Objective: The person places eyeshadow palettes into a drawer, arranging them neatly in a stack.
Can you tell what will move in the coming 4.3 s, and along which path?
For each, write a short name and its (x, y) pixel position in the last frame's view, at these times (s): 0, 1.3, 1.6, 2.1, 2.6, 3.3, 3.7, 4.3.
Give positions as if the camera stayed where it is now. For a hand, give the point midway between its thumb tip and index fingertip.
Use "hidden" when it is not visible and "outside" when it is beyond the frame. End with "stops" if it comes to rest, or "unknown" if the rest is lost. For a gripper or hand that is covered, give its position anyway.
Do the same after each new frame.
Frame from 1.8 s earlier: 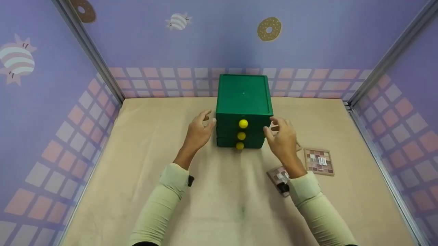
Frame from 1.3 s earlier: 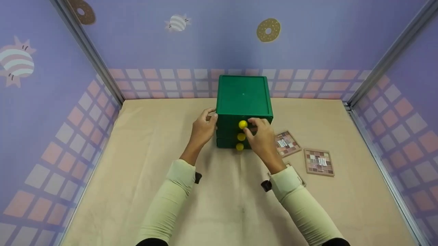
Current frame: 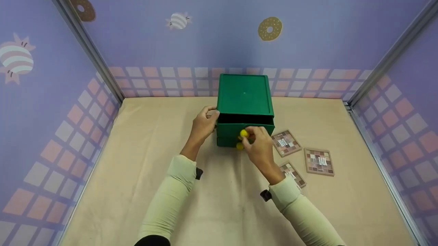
green drawer with yellow knob: (245, 126) (245, 141) stops
square eyeshadow palette: (288, 178) (288, 178) (288, 178) (288, 178) (287, 179) (287, 178) (287, 173) (296, 129)
right hand: (242, 131) (259, 153) (282, 146) (281, 169) (284, 183) (282, 181) (282, 175) (292, 136)

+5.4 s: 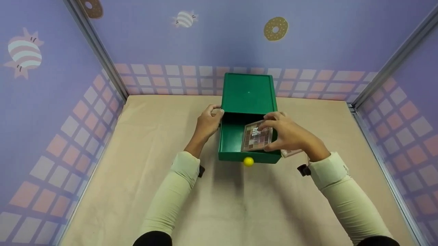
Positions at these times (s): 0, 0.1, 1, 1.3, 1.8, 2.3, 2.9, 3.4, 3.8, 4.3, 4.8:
square eyeshadow palette: (289, 150) (289, 150) (289, 150) (289, 150) (289, 150) (289, 141) (289, 142) (295, 130) (298, 113) (279, 108) (259, 129)
right hand: (259, 137) (258, 137) (279, 114) (286, 120) (287, 136) (285, 147) (284, 147) (294, 133) (296, 119) (281, 117) (266, 134)

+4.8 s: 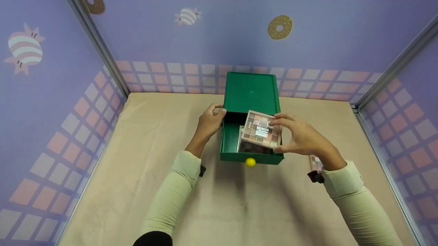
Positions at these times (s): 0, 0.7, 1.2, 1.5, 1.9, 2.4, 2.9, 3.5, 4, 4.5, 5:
square eyeshadow palette: (262, 130) (255, 138) stops
square eyeshadow palette: (319, 163) (319, 163) (319, 163) (319, 163) (319, 163) (319, 163) (324, 163) (323, 163) (326, 158) (322, 140) (297, 121)
right hand: (269, 135) (260, 139) (262, 136) (271, 124) (305, 125) (319, 152) (315, 169) (317, 169) (320, 162) (317, 142) (297, 128)

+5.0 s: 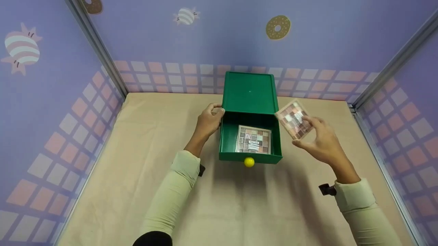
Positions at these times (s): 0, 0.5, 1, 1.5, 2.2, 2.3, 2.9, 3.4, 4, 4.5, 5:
green drawer with yellow knob: (250, 140) (250, 140) (250, 140) (250, 140) (250, 140) (250, 140) (250, 140) (250, 140) (251, 135) (250, 128) (250, 121)
square eyeshadow palette: (296, 120) (262, 127) (255, 135) (255, 138) (258, 134) (258, 134) (258, 134) (258, 134) (258, 134) (258, 134) hidden
right hand: (295, 127) (269, 134) (261, 139) (263, 135) (255, 150) (253, 154) (245, 163) (246, 161) (248, 152) (246, 139) (246, 125)

